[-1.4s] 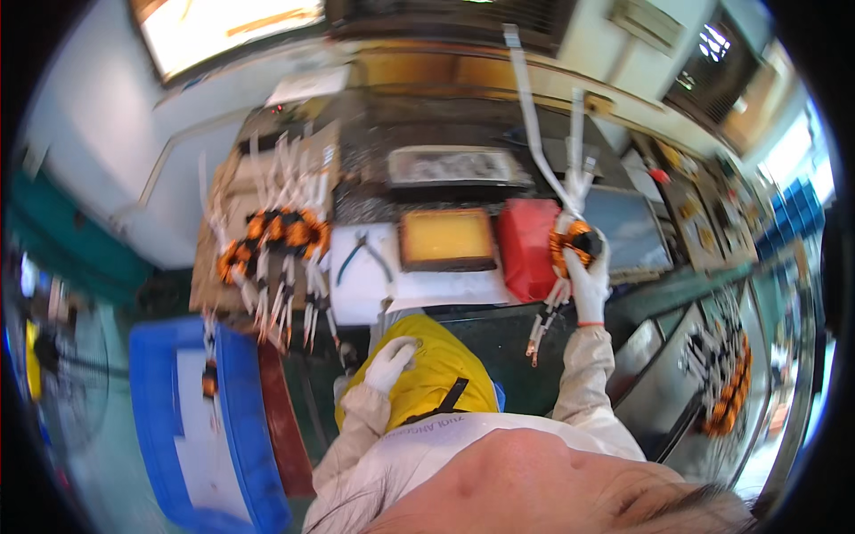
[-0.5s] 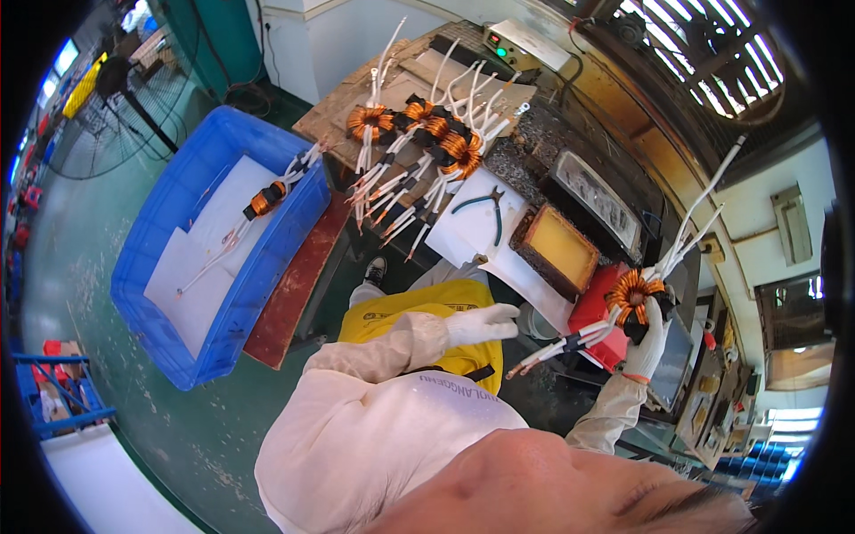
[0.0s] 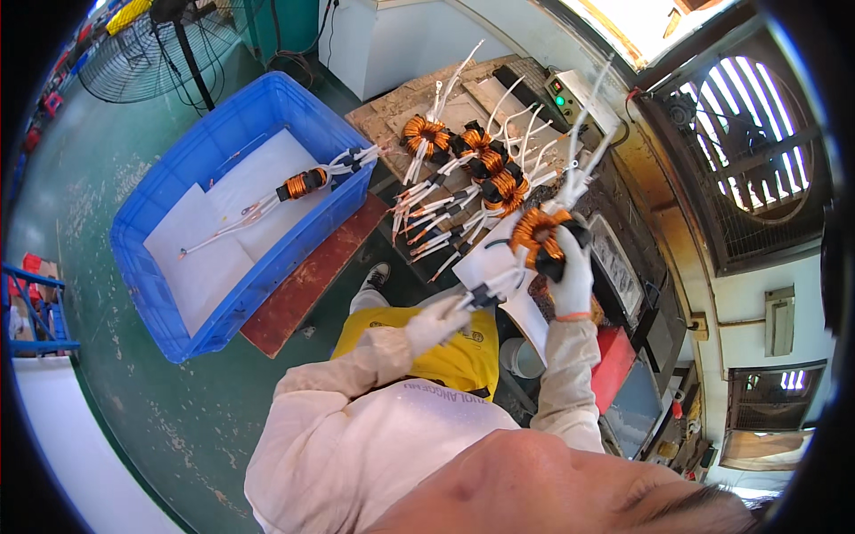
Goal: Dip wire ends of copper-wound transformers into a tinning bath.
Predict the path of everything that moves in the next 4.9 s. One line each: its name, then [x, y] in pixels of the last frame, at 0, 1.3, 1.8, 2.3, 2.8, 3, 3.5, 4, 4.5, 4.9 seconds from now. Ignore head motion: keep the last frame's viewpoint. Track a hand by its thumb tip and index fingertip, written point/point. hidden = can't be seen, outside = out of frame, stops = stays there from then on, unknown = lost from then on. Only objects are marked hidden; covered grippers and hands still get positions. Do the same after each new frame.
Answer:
copper-wound toroidal transformer with white leads: [544, 238] [460, 162] [457, 163] [441, 168] [440, 169] [445, 173] [442, 172] [440, 176] [451, 160] [492, 142]
left hand: [469, 316]/[471, 306] [398, 226]/[392, 216] [394, 224]/[382, 205] [370, 233]/[368, 213] [373, 224]/[368, 215] [377, 229]/[373, 222] [375, 230]/[376, 227] [376, 234]/[378, 232] [374, 228]/[376, 226] [421, 185]/[416, 185]
right hand: [566, 234]/[568, 218] [467, 168]/[489, 169] [475, 241]/[478, 222] [453, 309]/[450, 295] [482, 209]/[489, 195] [470, 184]/[483, 177] [458, 189]/[477, 176] [459, 168]/[473, 171] [472, 154]/[486, 155] [514, 131]/[525, 137]

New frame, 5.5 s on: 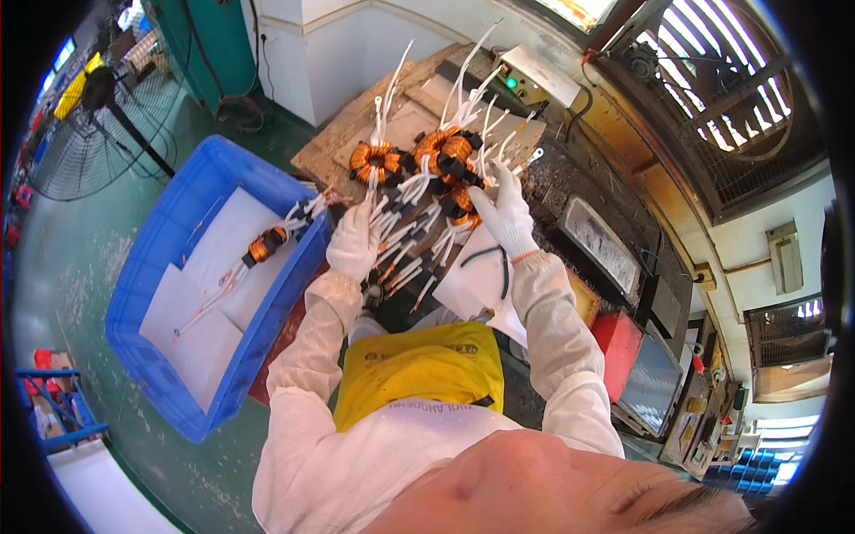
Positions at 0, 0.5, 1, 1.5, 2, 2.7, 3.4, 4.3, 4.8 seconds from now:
copper-wound toroidal transformer with white leads: [265, 246] [265, 246] [268, 236] [267, 238] [271, 239] [261, 243] [482, 374] [485, 362] [487, 363]
left hand: [374, 229]/[367, 202] [267, 241]/[262, 229] [257, 258]/[248, 241] [256, 260]/[247, 245] [259, 256]/[249, 247] [235, 254]/[227, 232] [468, 376]/[476, 361] [435, 328]/[434, 322] [457, 325]/[447, 324]
right hand: [474, 195]/[496, 167] [472, 336]/[471, 321] [451, 350]/[452, 333] [436, 335]/[434, 318] [334, 196]/[359, 157] [431, 222]/[426, 209] [556, 411]/[554, 406] [476, 377]/[495, 352] [485, 369]/[495, 348]

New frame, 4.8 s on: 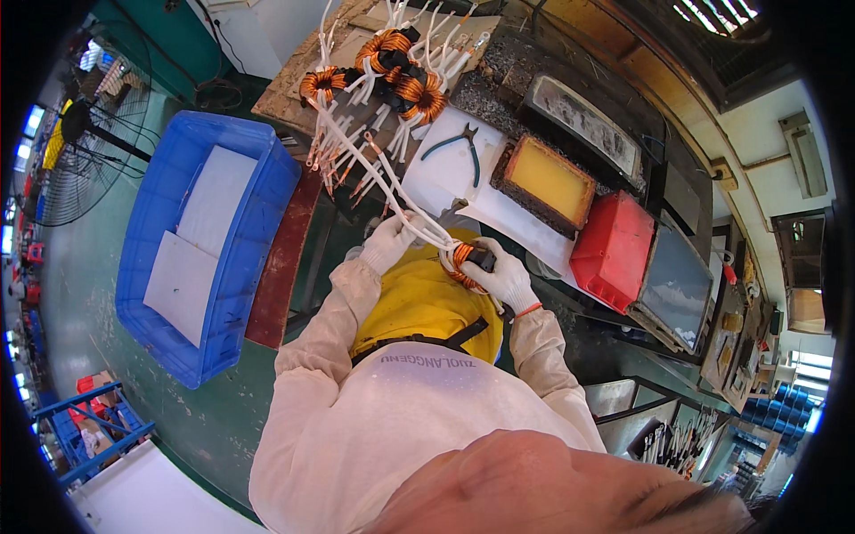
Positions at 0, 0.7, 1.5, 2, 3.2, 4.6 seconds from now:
left hand: [424, 221]/[419, 225] [416, 206]/[418, 215] [358, 183]/[364, 183] [387, 187]/[400, 200] [375, 226]/[396, 240] [364, 224]/[374, 240]

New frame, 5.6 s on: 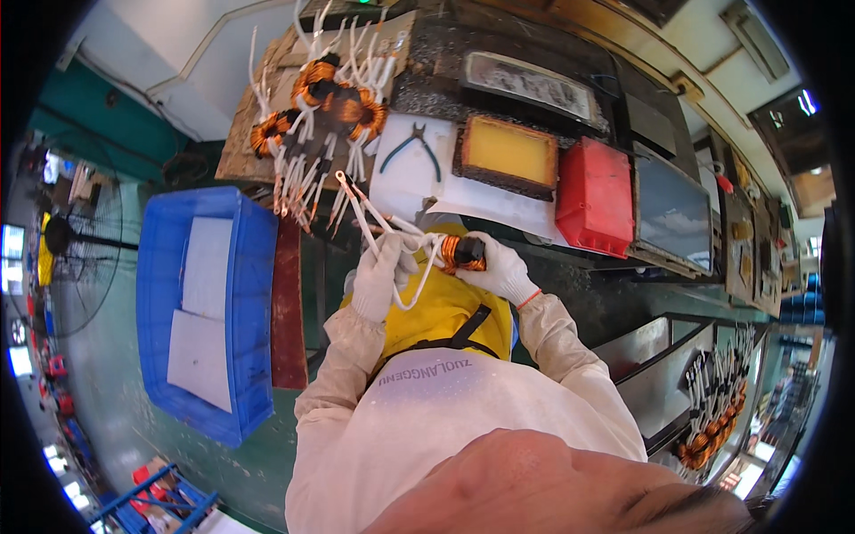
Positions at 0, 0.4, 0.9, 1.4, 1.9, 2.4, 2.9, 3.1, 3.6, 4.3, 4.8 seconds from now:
copper-wound toroidal transformer with white leads: [461, 254] [558, 250] [621, 190] [619, 183] [621, 184] [617, 185] [619, 187] [616, 182] [602, 175] [589, 168] [608, 177]
left hand: [394, 239]/[413, 250] [478, 204]/[492, 229] [540, 163]/[550, 161] [518, 166]/[529, 170] [535, 183]/[543, 189] [534, 188]/[543, 194] [545, 180]/[557, 174] [540, 182]/[553, 170] [515, 192]/[522, 168] [507, 198]/[514, 174] [520, 167]/[528, 146]
right hand: [462, 276]/[473, 235] [549, 277]/[570, 235] [618, 210]/[636, 178] [615, 190]/[633, 173] [620, 184]/[634, 170] [618, 185]/[629, 179] [619, 182]/[632, 173] [616, 178]/[627, 173] [593, 170]/[614, 167] [581, 168]/[607, 168] [606, 173]/[621, 174]

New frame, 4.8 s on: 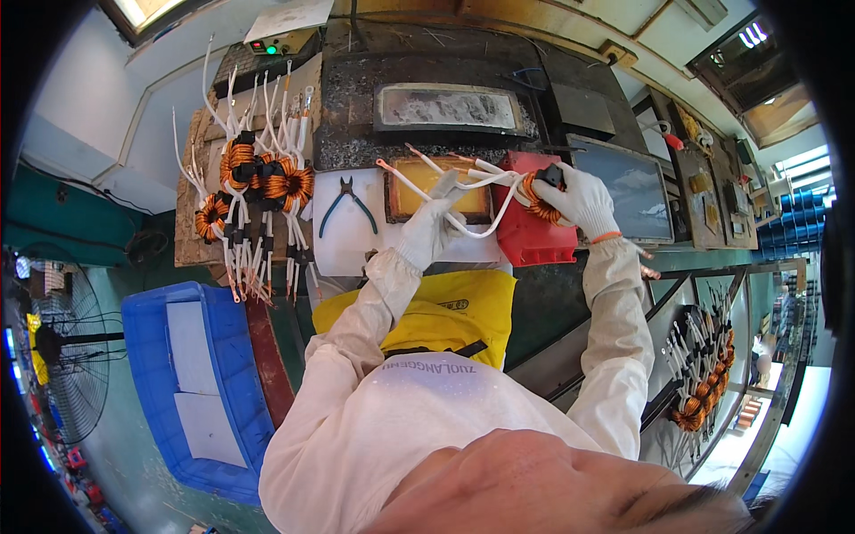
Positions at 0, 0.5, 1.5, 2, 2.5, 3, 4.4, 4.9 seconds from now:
copper-wound toroidal transformer with white leads: [541, 191] [547, 195] [548, 195] [549, 196] [550, 193] [543, 173] [529, 142] [526, 137]
left hand: [448, 205]/[454, 178] [448, 205]/[458, 185] [447, 203]/[461, 187] [449, 203]/[461, 186] [448, 176]/[461, 160] [460, 139]/[473, 126] [449, 124]/[458, 113] [449, 122]/[457, 112]
right hand: [538, 188]/[556, 181] [545, 185]/[563, 184] [546, 187]/[563, 183] [548, 188]/[567, 179] [551, 210]/[570, 159] [545, 182]/[565, 134] [522, 147]/[534, 111] [520, 144]/[527, 107]

